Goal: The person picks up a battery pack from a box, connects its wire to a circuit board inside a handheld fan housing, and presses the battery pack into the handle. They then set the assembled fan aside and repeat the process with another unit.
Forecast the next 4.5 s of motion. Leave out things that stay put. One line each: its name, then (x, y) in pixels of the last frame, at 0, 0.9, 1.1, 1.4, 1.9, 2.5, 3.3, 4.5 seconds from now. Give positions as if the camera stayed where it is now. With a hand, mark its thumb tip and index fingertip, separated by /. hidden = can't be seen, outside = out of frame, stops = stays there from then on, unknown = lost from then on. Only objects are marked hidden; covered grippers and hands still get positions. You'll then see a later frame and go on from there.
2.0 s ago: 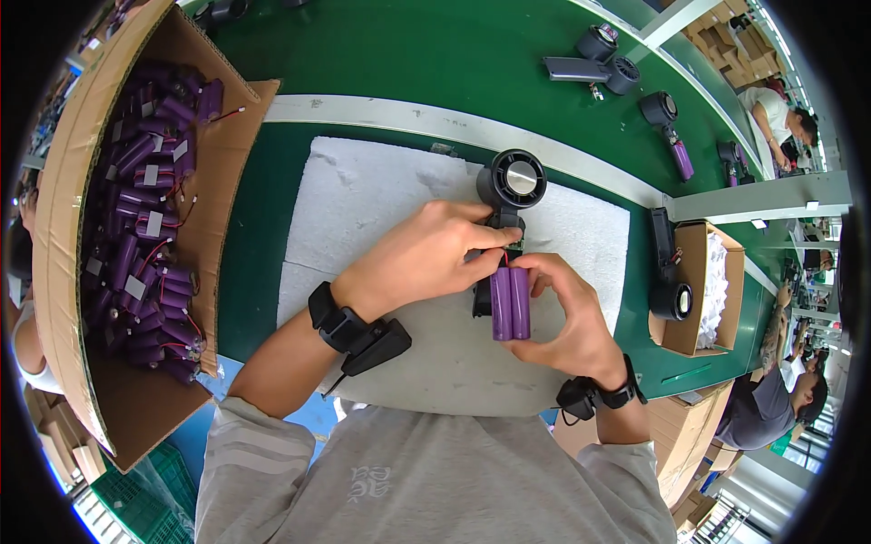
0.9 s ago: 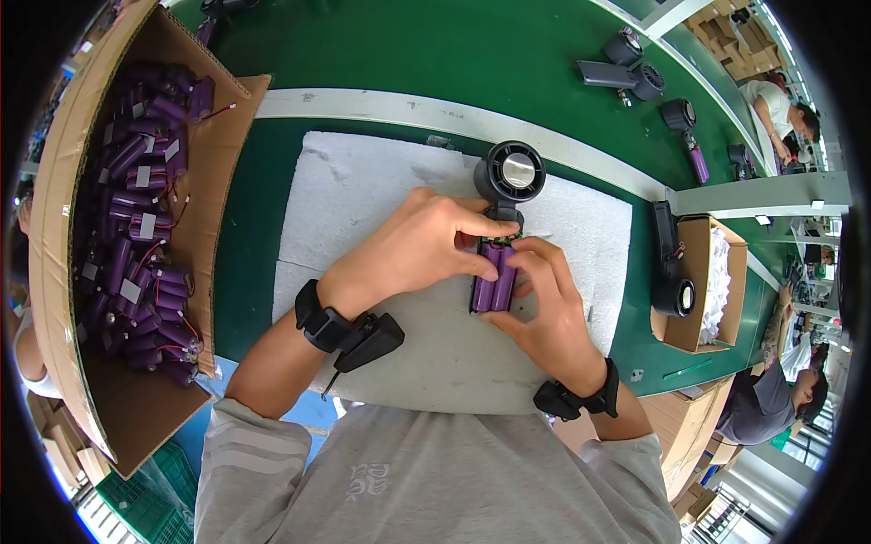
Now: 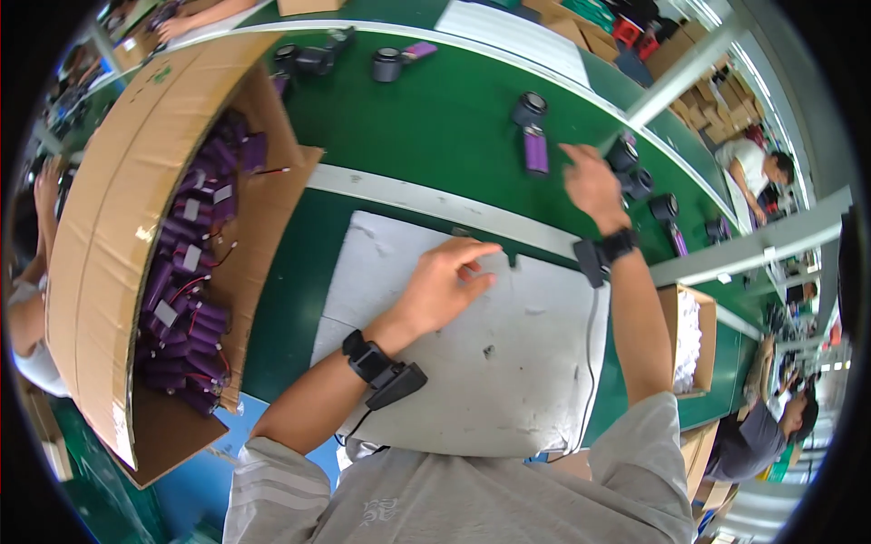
black handheld fan housing: (631, 184) (610, 241) (530, 295) (529, 300) (528, 300) (522, 303) (524, 305) (522, 314)
purple battery pack: hidden (258, 139) (250, 145) (336, 175) (571, 309) (573, 299) (549, 330) (534, 338)
left hand: (490, 278)/(498, 248) (280, 136)/(268, 139) (260, 143)/(245, 140) (321, 186)/(323, 172) (516, 301)/(529, 276) (487, 319)/(501, 307) (504, 321)/(505, 310) (508, 326)/(513, 314)
right hand: (568, 174)/(565, 144) (597, 262)/(606, 251) (531, 347)/(530, 336) (514, 366)/(519, 344) (572, 291)/(545, 283) (562, 303)/(563, 284) (561, 308)/(550, 309) (514, 332)/(517, 328)

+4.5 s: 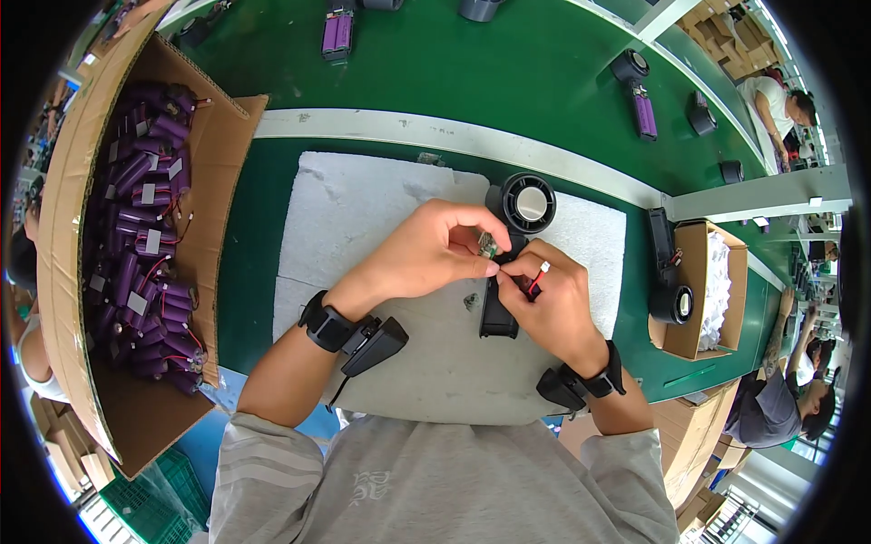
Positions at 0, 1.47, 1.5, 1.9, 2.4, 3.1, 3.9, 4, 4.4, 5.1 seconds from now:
purple battery pack: (524, 286) (523, 298) (523, 298) (521, 300) (529, 298) (522, 303) (522, 303) (522, 303) (522, 303) (543, 295)
left hand: (494, 270)/(499, 254) (483, 265)/(499, 235) (482, 265)/(498, 236) (482, 264)/(501, 237) (487, 256)/(511, 229) (484, 255)/(504, 242) (489, 275)/(499, 247) (490, 276)/(497, 248) (487, 272)/(500, 247) (486, 267)/(516, 254)
right hand: (505, 275)/(507, 271) (503, 266)/(505, 264) (504, 266)/(505, 264) (502, 268)/(504, 266) (511, 259)/(522, 227) (505, 259)/(516, 232) (516, 264)/(517, 249) (514, 265)/(515, 248) (513, 263)/(516, 248) (530, 314)/(537, 270)

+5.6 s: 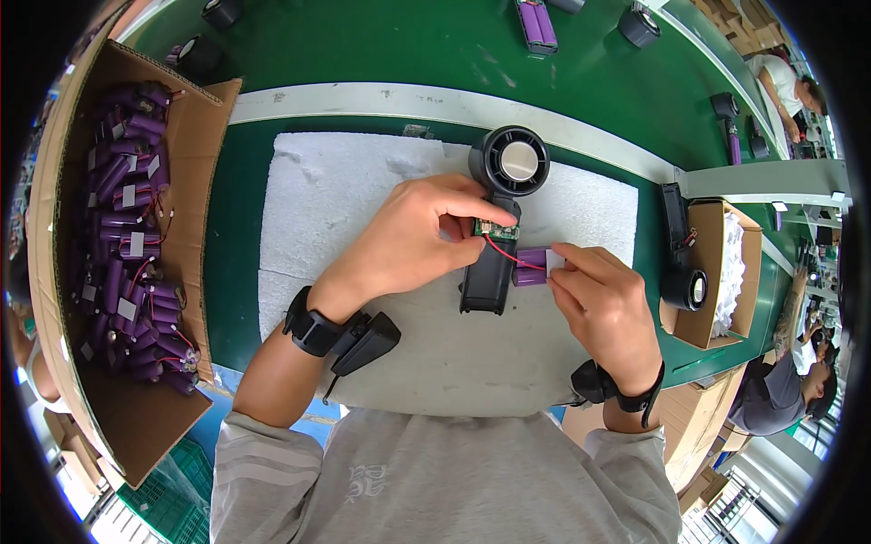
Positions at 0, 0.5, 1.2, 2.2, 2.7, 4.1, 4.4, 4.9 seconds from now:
black handheld fan housing: (501, 220) (496, 227) (489, 236) (486, 229) (485, 231) (493, 227) (496, 231) (545, 2)
purple battery pack: (539, 267) (538, 266) (546, 263) (541, 310) (510, 305) (487, 281) (487, 289) (540, 31)
black handheld fan housing: hidden outside outside outside outside outside outside (682, 40)
left hand: (473, 246)/(509, 220) (473, 244)/(508, 217) (473, 242)/(507, 216) (481, 249)/(510, 218) (489, 242)/(511, 219) (485, 266)/(509, 217) (482, 266)/(506, 217) (465, 192)/(473, 152)
right hand: (557, 284)/(561, 277) (558, 284)/(565, 275) (726, 258)/(729, 254) (548, 372)/(519, 269) (514, 345)/(511, 263) (490, 308)/(500, 249) (496, 310)/(496, 250) (636, 21)/(651, 10)

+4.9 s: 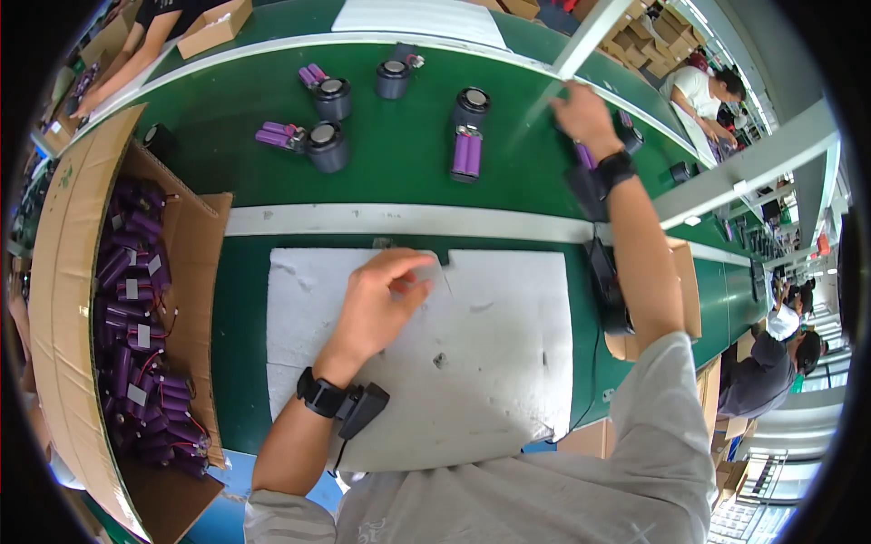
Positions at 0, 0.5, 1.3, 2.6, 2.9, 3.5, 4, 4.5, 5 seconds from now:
black handheld fan housing: (588, 113) (609, 108) (599, 298) stops
black handheld fan housing: (396, 72) (396, 72) (396, 72) (461, 363) (464, 343) (473, 331) stops
purple battery pack: hidden hidden hidden (160, 266) (154, 275) (501, 339) (486, 350) (489, 349) (479, 358)
left hand: (426, 286)/(429, 254) (430, 284)/(437, 269) (431, 283)/(438, 271) (165, 269)/(158, 256) (161, 274)/(160, 264) (467, 310)/(465, 292) (453, 355)/(449, 333) (452, 365)/(455, 329) (430, 343)/(447, 335)
right hand: (551, 103)/(563, 87) (614, 108)/(626, 97) (547, 194)/(542, 172) (492, 328)/(466, 308) (467, 330)/(465, 286) (471, 350)/(482, 321) (469, 337)/(476, 324) (466, 345)/(473, 335) (466, 353)/(467, 341)

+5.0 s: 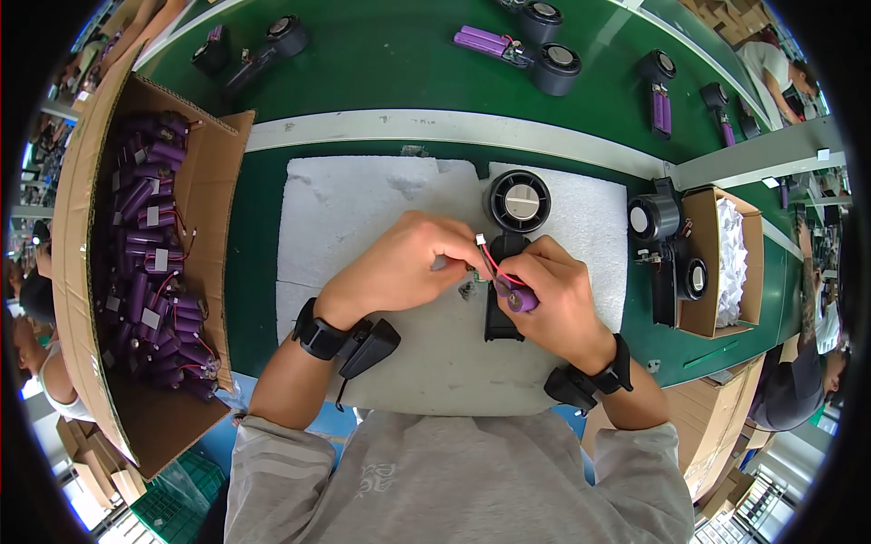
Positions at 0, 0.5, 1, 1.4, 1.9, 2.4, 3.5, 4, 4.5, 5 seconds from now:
purple battery pack: (516, 294) (547, 300) (543, 293) (541, 297) (541, 295) (543, 290) (543, 273) (553, 286) stops
left hand: (460, 270)/(480, 262) (486, 280)/(496, 267) (485, 276)/(489, 270) (476, 280)/(489, 251) (477, 277)/(492, 242) (481, 278)/(491, 244) (483, 266)/(505, 248) (486, 278)/(510, 249) (483, 269)/(506, 247) (491, 263)/(517, 248)
right hand: (502, 286)/(503, 271) (514, 294)/(520, 279) (514, 269)/(512, 265) (506, 283)/(503, 273) (508, 279)/(506, 273) (512, 270)/(513, 268) (507, 262)/(520, 235) (521, 280)/(527, 260) (519, 272)/(525, 254) (521, 269)/(531, 253)

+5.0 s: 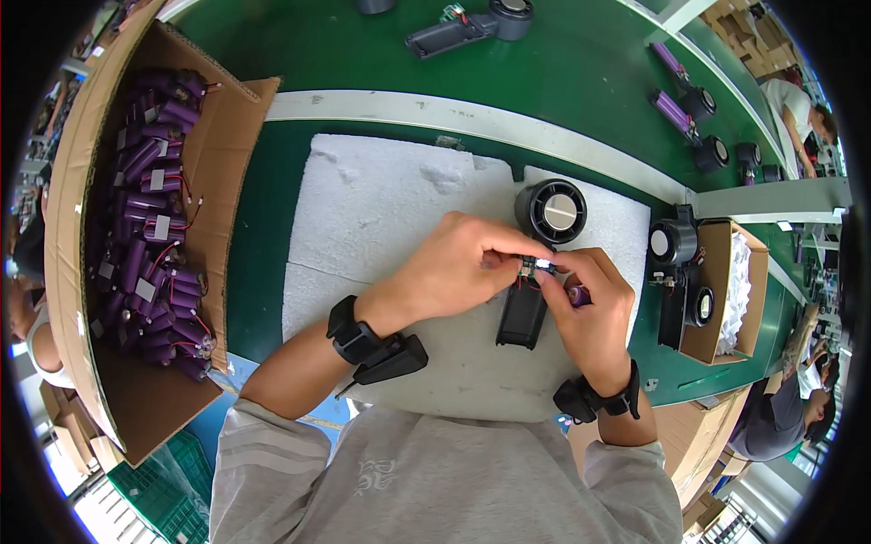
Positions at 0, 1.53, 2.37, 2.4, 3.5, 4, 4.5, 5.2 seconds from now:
black handheld fan housing: (536, 262) (522, 243) (523, 241) (523, 242) (516, 240) (522, 246) stops
purple battery pack: (578, 294) (553, 283) (555, 288) (555, 288) (555, 288) (553, 336) (543, 330) (516, 301)
left hand: (512, 266)/(541, 254) (503, 258)/(531, 241) (502, 257)/(532, 239) (502, 257)/(532, 239) (499, 255)/(527, 236) (506, 265)/(533, 243) stops
right hand: (541, 275)/(554, 261) (579, 297)/(578, 286) (623, 288)/(632, 277) (632, 287)/(642, 276) (570, 299)/(576, 254) (561, 373)/(546, 286) (547, 373)/(540, 286) (514, 335)/(529, 304)

